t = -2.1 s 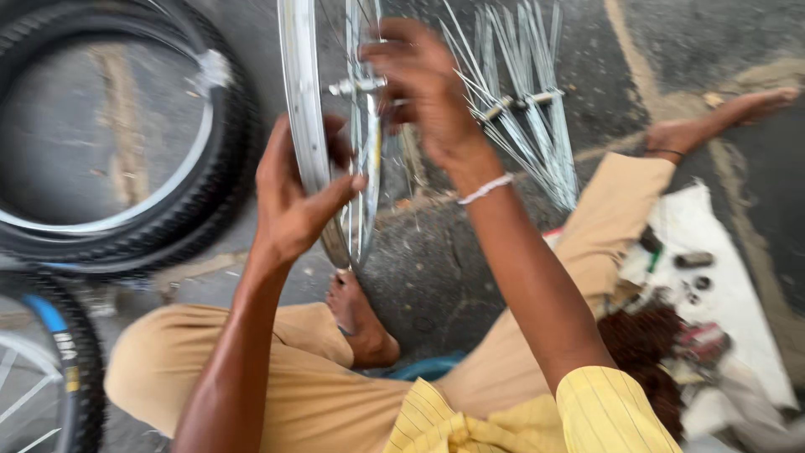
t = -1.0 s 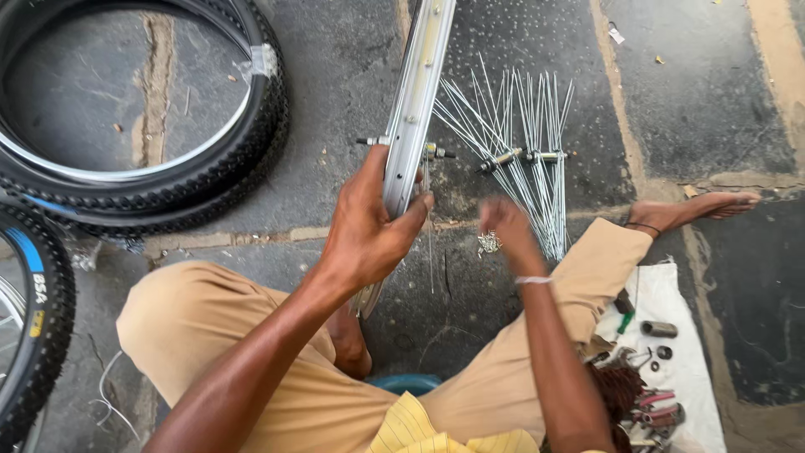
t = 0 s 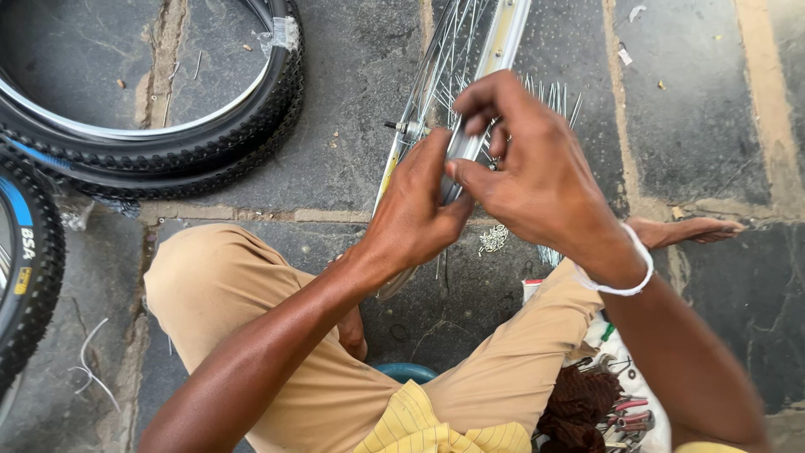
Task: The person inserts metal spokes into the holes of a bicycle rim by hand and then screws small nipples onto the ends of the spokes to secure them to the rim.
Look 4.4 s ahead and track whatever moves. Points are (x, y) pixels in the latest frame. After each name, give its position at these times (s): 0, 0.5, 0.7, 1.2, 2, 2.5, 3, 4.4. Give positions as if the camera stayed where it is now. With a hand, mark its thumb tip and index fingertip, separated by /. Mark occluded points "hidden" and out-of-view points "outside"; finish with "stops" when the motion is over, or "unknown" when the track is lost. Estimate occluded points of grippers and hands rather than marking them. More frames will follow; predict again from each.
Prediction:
silver spoked bicycle wheel rim: (440, 123) (438, 139) (451, 141) (450, 141) (452, 145) (437, 143) (442, 144) (444, 115)
left hand: (471, 195)/(456, 161) (411, 158)/(412, 121) (404, 154)/(406, 121) (391, 152)/(384, 121) (393, 153)/(381, 120) (428, 134)/(417, 107) (453, 101)/(457, 102) (445, 157)/(409, 142)
right hand: (469, 156)/(475, 121) (410, 170)/(392, 136) (406, 176)/(388, 146) (383, 171)/(369, 147) (378, 174)/(367, 150) (381, 266)/(378, 261) (369, 286)/(374, 280) (413, 193)/(410, 183)

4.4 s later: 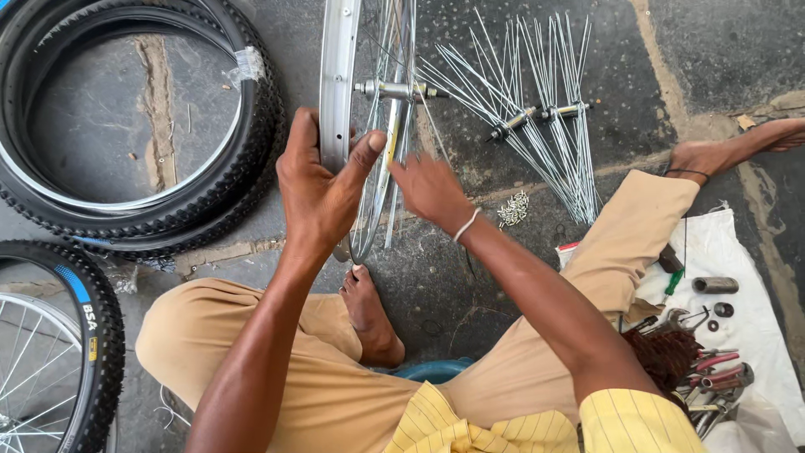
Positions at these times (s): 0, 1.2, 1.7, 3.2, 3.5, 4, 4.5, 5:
silver spoked bicycle wheel rim: (367, 93) (377, 95) (366, 100) (365, 113) (364, 115) (364, 114) (369, 118) (373, 119)
left hand: (381, 138)/(343, 133) (402, 150)/(364, 102) (389, 143)/(350, 102) (406, 147)/(374, 100) (405, 144)/(376, 99) (401, 146)/(366, 99) (403, 148)/(367, 102) (409, 165)/(378, 98)
right hand: (404, 175)/(399, 165) (408, 156)/(428, 136) (395, 156)/(403, 147) (408, 150)/(419, 146) (412, 157)/(418, 147) (415, 160)/(424, 161) (420, 172)/(428, 181) (409, 129)/(392, 126)

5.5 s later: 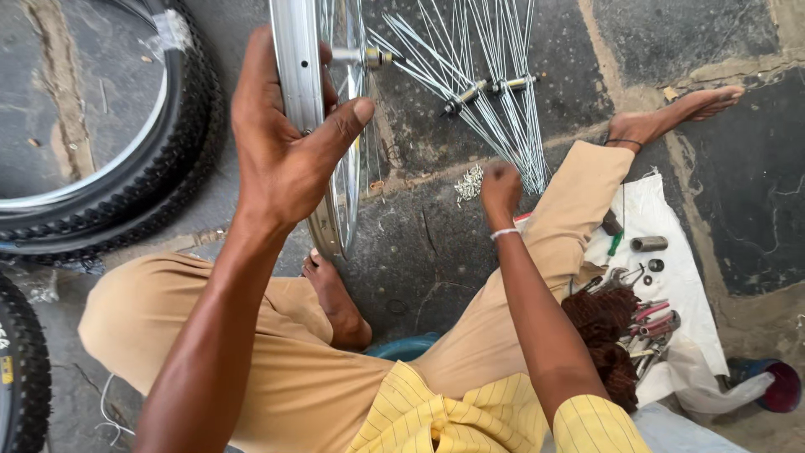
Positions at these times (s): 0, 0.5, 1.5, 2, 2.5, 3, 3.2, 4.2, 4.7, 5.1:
silver spoked bicycle wheel rim: (321, 69) (334, 54) (341, 69) (331, 64) (363, 76) (356, 83) (359, 81) (323, 90) (321, 90) (315, 91)
left hand: (369, 100)/(325, 58) (395, 125)/(358, 98) (410, 136)/(384, 84) (293, 89)/(292, 52) (280, 95)/(271, 61) (270, 99)/(267, 66) (271, 102)/(265, 66) (206, 131)/(205, 114) (185, 155)/(181, 133) (189, 132)/(176, 100)
right hand: (483, 163)/(486, 167) (455, 185)/(461, 188) (367, 93)/(345, 38) (332, 115)/(301, 77) (296, 127)/(286, 95) (295, 97)/(260, 102) (304, 116)/(280, 112) outside outside (231, 101)/(230, 84)

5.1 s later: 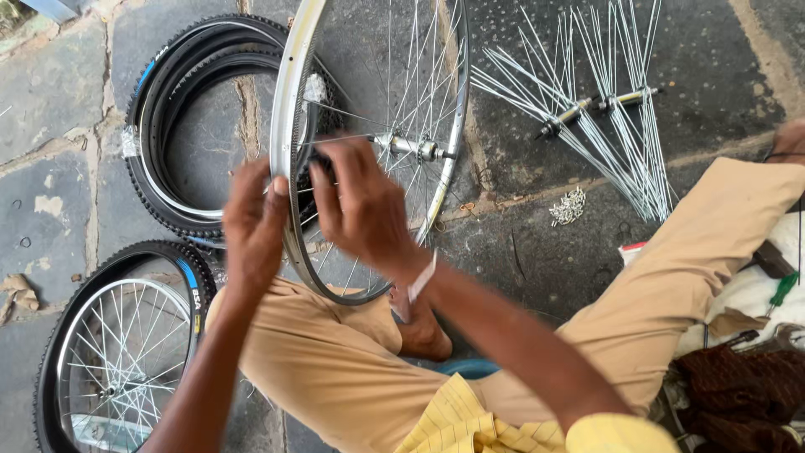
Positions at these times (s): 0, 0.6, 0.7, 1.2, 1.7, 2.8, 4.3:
silver spoked bicycle wheel rim: (384, 143) (393, 142) (392, 141) (393, 143) (390, 135) (402, 122) (405, 134)
left hand: (284, 182)/(282, 158) (282, 194)/(287, 168) (283, 196)/(288, 170) (287, 199)/(290, 171) (342, 255)/(313, 215) (447, 162)/(424, 145) (387, 145)/(391, 113)
right hand: (311, 158)/(315, 144) (318, 209)/(304, 190) (307, 204)/(298, 200) (313, 201)/(307, 208) (447, 154)/(440, 145) (561, 214)/(566, 211) (426, 139)/(408, 137)

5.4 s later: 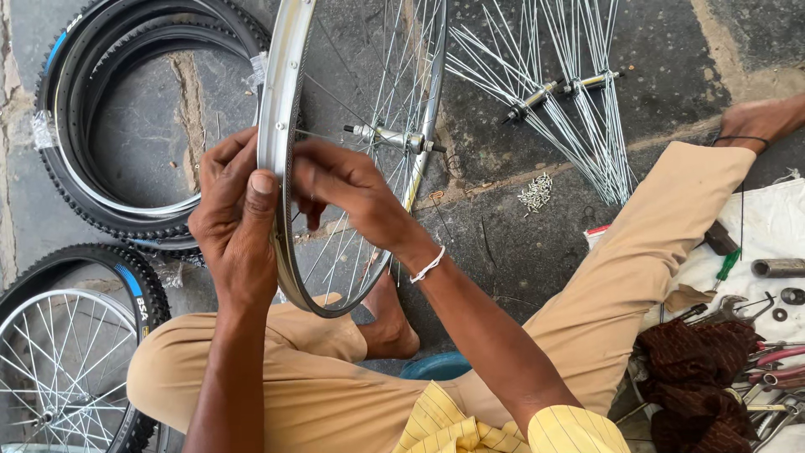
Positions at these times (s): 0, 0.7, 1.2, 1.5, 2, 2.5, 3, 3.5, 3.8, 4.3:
silver spoked bicycle wheel rim: (367, 133) (363, 135) (359, 120) (371, 120) (406, 123) (389, 110) (397, 105) (379, 118) (407, 112) (380, 109)
left hand: (267, 178)/(268, 140) (263, 181)/(264, 143) (277, 163)/(300, 189) (300, 171)/(329, 195) (427, 246)/(397, 185) (423, 213)/(384, 164) (435, 215)/(401, 165) (460, 202)/(425, 145) (534, 200)/(503, 125) (521, 207)/(480, 147)
right hand: (301, 188)/(277, 161) (295, 197)/(280, 170) (422, 175)/(434, 167) (425, 179)/(421, 185) (416, 203)/(424, 176) (423, 181)/(435, 187) (427, 144)/(440, 133) (450, 140)/(444, 146) (460, 159)/(459, 159) (465, 146)/(464, 145)

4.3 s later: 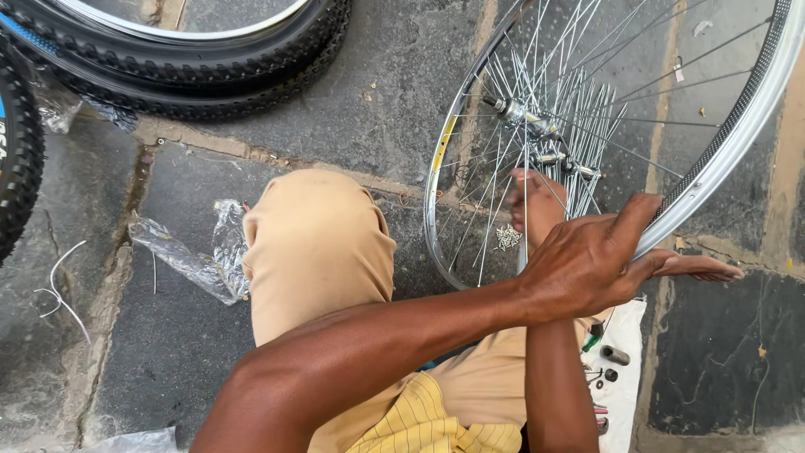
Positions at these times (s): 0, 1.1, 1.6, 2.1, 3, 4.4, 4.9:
silver spoked bicycle wheel rim: (579, 128) (624, 138) (626, 129) (645, 139) (617, 138) (601, 130) (596, 144)
left hand: (668, 260)/(658, 207) (664, 188)/(642, 118) (648, 183)/(636, 126) (651, 172)/(621, 121) (636, 186)/(633, 129) (594, 174)/(589, 130) (592, 191)/(574, 157)
right hand: (521, 176)/(511, 173) (508, 191)/(504, 183) (493, 133)/(488, 134) (497, 122)/(482, 136) (510, 161)/(514, 160) (555, 138)/(547, 115) (493, 255)/(501, 259)

